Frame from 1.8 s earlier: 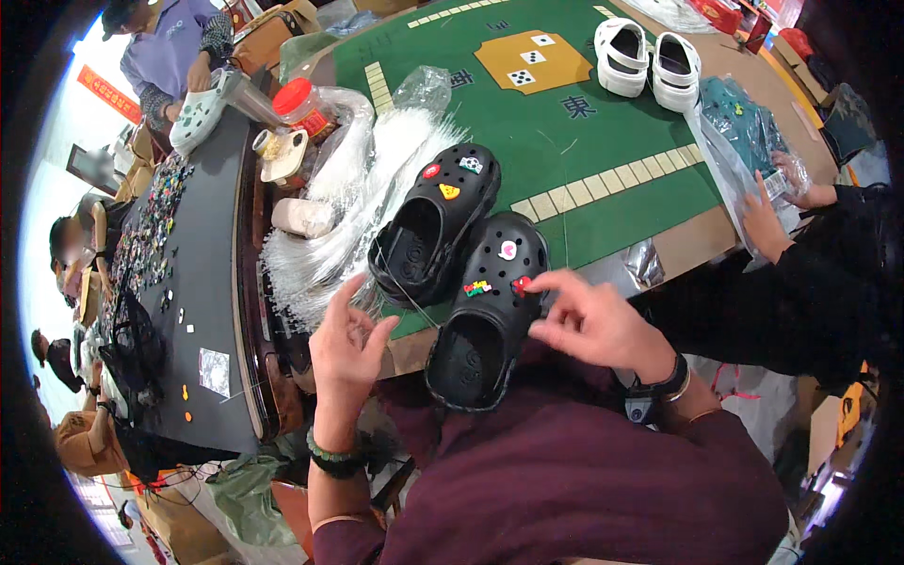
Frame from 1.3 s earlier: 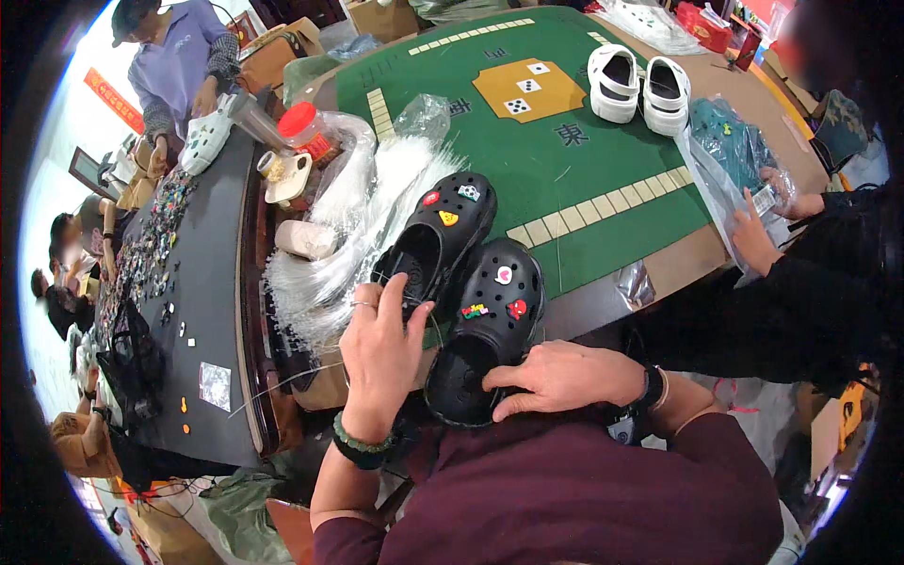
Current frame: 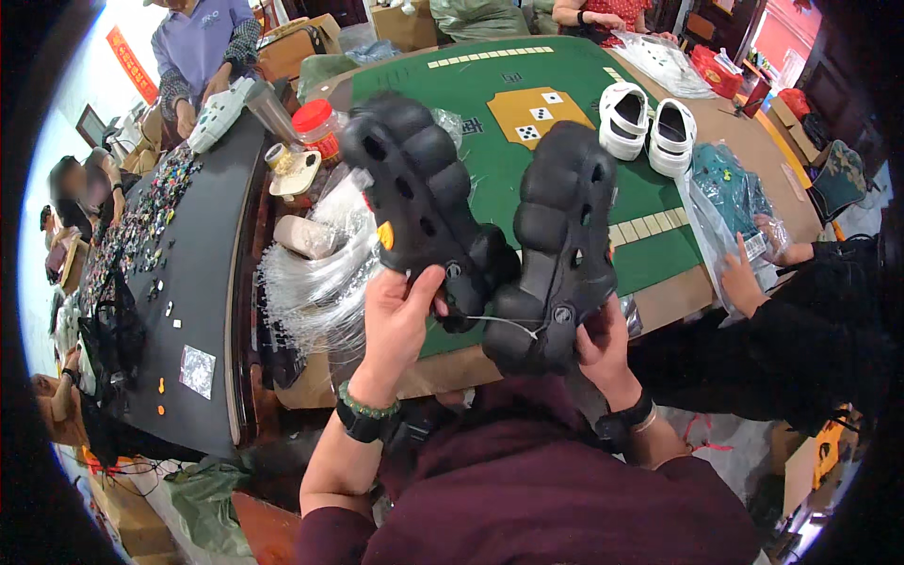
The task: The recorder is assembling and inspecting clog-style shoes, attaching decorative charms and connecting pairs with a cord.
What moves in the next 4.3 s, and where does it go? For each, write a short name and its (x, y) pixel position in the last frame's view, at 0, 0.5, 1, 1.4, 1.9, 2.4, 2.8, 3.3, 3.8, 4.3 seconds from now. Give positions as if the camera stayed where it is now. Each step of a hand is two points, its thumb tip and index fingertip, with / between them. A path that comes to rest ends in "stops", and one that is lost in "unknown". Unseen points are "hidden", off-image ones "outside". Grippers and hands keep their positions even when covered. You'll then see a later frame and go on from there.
black clog with pizza and soccer charms: (421, 205) (400, 350) (536, 295) (414, 253) (420, 274) (437, 262) (462, 279) (521, 255) (456, 318) (453, 316)
black clog with heart and colorful charms: (558, 247) (576, 234) (511, 170) (494, 248) (492, 238) (492, 221) (540, 227) (627, 294) (523, 277) (520, 269)
thin clear plastic cord: (506, 323) (528, 345) (498, 328) (470, 311) hidden hidden hidden hidden (501, 380) (510, 382)
left hand: (437, 266)/(440, 270) (454, 353)/(453, 328) (491, 348)/(489, 330) (453, 302)/(438, 294) (401, 274)/(380, 254) (386, 272)/(381, 254) (443, 311)/(427, 269) (413, 304)/(379, 251) (407, 290)/(430, 294) (412, 291)/(424, 304)
right hand: (571, 322)/(576, 297) (555, 313)/(566, 274) (562, 289)/(567, 251) (514, 302)/(526, 258) (440, 293)/(461, 220) (481, 257)/(473, 220) (562, 274)/(538, 253) (546, 278)/(528, 236) (493, 320)/(495, 281) (501, 308)/(490, 272)

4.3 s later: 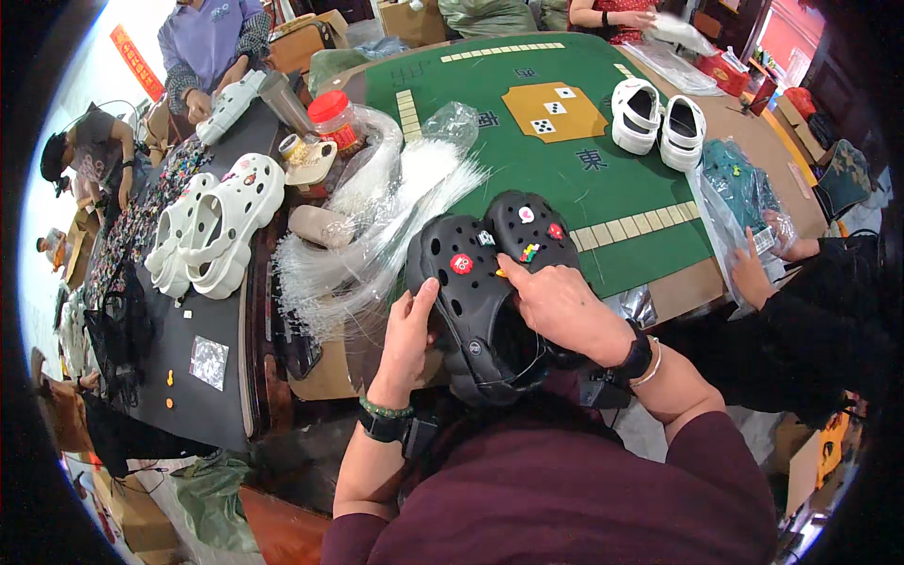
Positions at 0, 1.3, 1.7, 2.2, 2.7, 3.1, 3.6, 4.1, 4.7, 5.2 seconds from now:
black clog with pizza and soccer charms: (470, 304) (457, 297) (463, 278) (452, 288) stops
thin clear plastic cord: (531, 367) (503, 317) (507, 296) (506, 322) stops
left hand: (430, 278)/(442, 292) (408, 292)/(393, 277) (410, 286)/(397, 270) (410, 288)/(399, 274) (420, 306)/(407, 288) (428, 335)/(412, 305) (421, 332)/(408, 302) (420, 333)/(408, 305) (416, 339)/(401, 312) (421, 328)/(407, 302)
right hand: (520, 295)/(508, 260) (571, 248)/(557, 224) (566, 237)/(548, 207) (560, 346)/(542, 328) (446, 371)/(438, 366) (404, 314)/(398, 311) (409, 322)/(402, 318) (397, 336)/(389, 331) (403, 356)/(395, 351) (425, 379)/(416, 372)

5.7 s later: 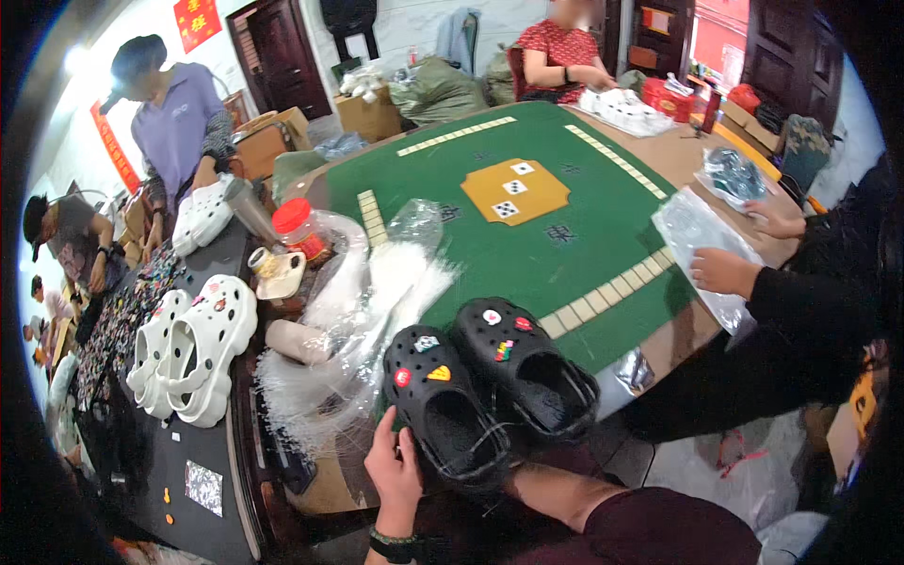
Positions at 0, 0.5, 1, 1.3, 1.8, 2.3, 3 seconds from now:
black clog with pizza and soccer charms: (442, 403) (442, 403) (442, 403) (442, 403) (448, 390) (459, 394) (446, 398)
thin clear plastic cord: (497, 428) (497, 428) (499, 413) (500, 404) (509, 400) (516, 396) (500, 388)
left hand: (404, 431)/(391, 410) (345, 454)/(348, 420) (263, 492)/(341, 436) (445, 430)/(446, 406) (535, 432)/(524, 402) (550, 439)/(541, 420) (533, 441)/(538, 433)
right hand: (479, 503)/(469, 494) (491, 552)/(468, 542) (457, 486)/(431, 461) (537, 389)/(552, 368) (531, 401)/(561, 380) (523, 394)/(561, 386) (485, 405)/(527, 389)

